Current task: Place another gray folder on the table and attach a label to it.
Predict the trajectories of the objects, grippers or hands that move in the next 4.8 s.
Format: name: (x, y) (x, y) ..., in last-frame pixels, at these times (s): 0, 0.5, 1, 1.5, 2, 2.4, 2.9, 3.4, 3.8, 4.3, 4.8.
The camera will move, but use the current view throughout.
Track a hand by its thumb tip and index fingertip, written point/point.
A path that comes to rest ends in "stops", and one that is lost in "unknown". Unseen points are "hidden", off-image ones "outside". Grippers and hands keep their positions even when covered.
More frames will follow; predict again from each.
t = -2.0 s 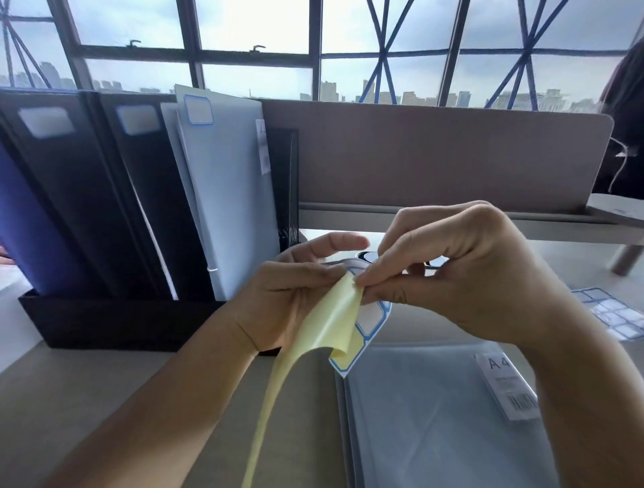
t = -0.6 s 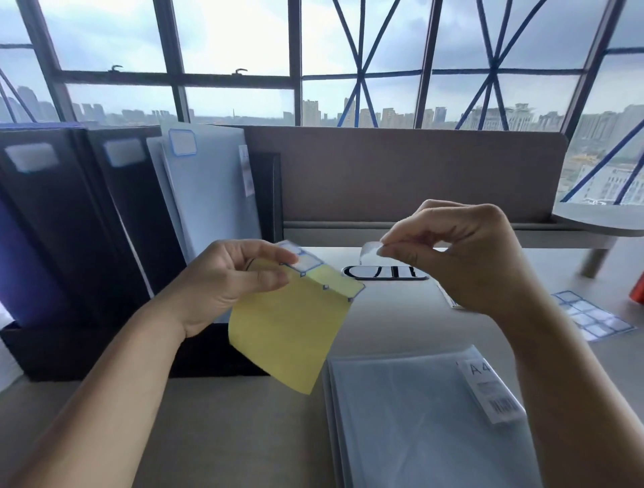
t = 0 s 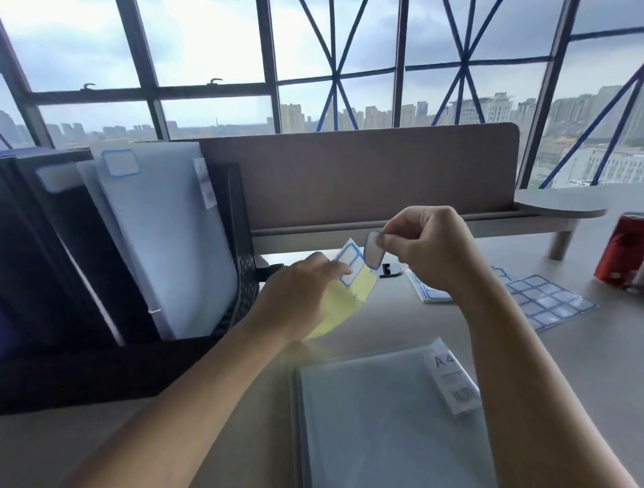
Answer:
blue-bordered white label sticker: (373, 250) (376, 253) (379, 248) (359, 265) (293, 295) (318, 357) (333, 370) (333, 382) (335, 383) (357, 359) (363, 352)
yellow label backing sheet: (340, 299) (332, 299) (327, 303) (335, 327) stops
translucent gray A4 folder: (397, 433) (397, 433) (397, 433) (397, 433) (397, 433) (397, 433) (397, 433) (397, 433) (397, 433) (397, 433) (425, 477)
left hand: (317, 284)/(350, 265) (350, 318)/(368, 321) (330, 259)/(346, 258) (343, 286)/(346, 261) (293, 296)/(296, 300) (311, 349)/(311, 353) (318, 366)/(325, 364) (328, 376)/(333, 365) (321, 369)/(333, 358) (311, 372)/(319, 372) (332, 391)/(329, 355)
right hand: (379, 235)/(384, 242) (384, 243)/(387, 247) (385, 232)/(389, 239) (371, 254)/(369, 257) (299, 284)/(303, 286) (330, 353)/(332, 357) (344, 363)/(346, 370) (338, 372)/(337, 371) (343, 371)/(346, 364) (356, 353)/(363, 359) (357, 345)/(366, 350)

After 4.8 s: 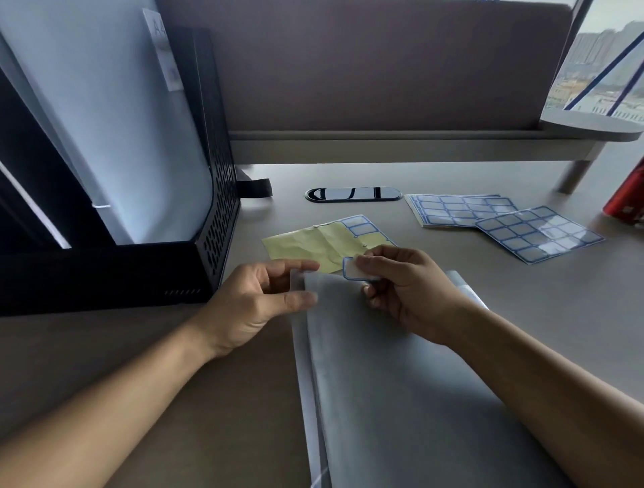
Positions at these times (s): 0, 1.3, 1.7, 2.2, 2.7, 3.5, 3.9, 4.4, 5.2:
blue-bordered white label sticker: (359, 269) (353, 266) (335, 280) (329, 285) (329, 284) (324, 288) (325, 288) (326, 289) (329, 294)
left hand: (322, 307)/(320, 271) (329, 305)/(344, 290) (327, 310)/(342, 278) (324, 308)/(343, 275) (324, 307)/(343, 275) (317, 277)/(335, 276) (316, 277)/(333, 275) (319, 278)/(332, 276) (332, 280)/(343, 304)
right hand: (353, 261)/(364, 265) (353, 257)/(366, 267) (335, 274)/(344, 283) (327, 277)/(336, 284) (328, 273)/(337, 283) (324, 276)/(334, 287) (329, 272)/(344, 269) (327, 272)/(339, 277) (325, 274)/(342, 283)

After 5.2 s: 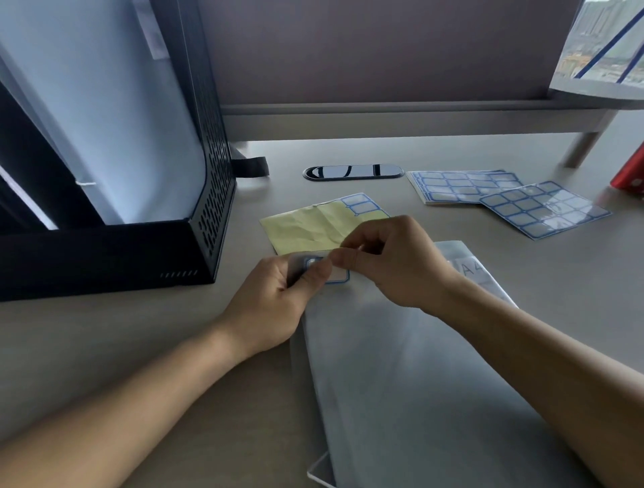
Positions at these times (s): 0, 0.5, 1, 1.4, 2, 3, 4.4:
blue-bordered white label sticker: (331, 272) (329, 269) (326, 270) (326, 275) (323, 273) (313, 247) hidden
left hand: (334, 258)/(345, 282) (327, 252)/(324, 281) (327, 264)/(348, 270) (324, 253)/(334, 275) (323, 270)/(340, 275) (308, 227)/(299, 260) unknown
right hand: (326, 251)/(344, 261) (331, 280)/(351, 266) (325, 281)/(350, 270) (322, 260)/(325, 264) (324, 288)/(336, 271) (338, 234)/(352, 212) unknown

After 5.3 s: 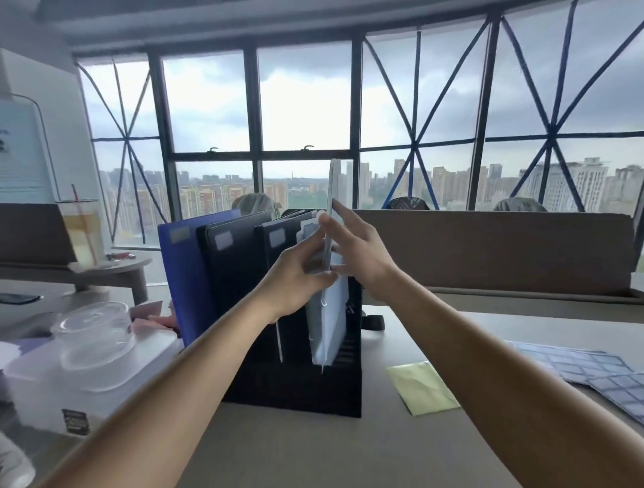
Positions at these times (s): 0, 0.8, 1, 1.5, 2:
translucent gray A4 folder: (331, 264) (331, 275) (333, 273) (330, 277) (333, 293)
left hand: (335, 272)/(334, 222) (332, 280)/(325, 234) (337, 283)/(325, 235) (328, 296)/(319, 252) (324, 318)/(323, 305)
right hand: (318, 217)/(329, 196) (320, 236)/(321, 206) (325, 233)/(323, 203) (313, 250)/(318, 217) (314, 279)/(319, 258)

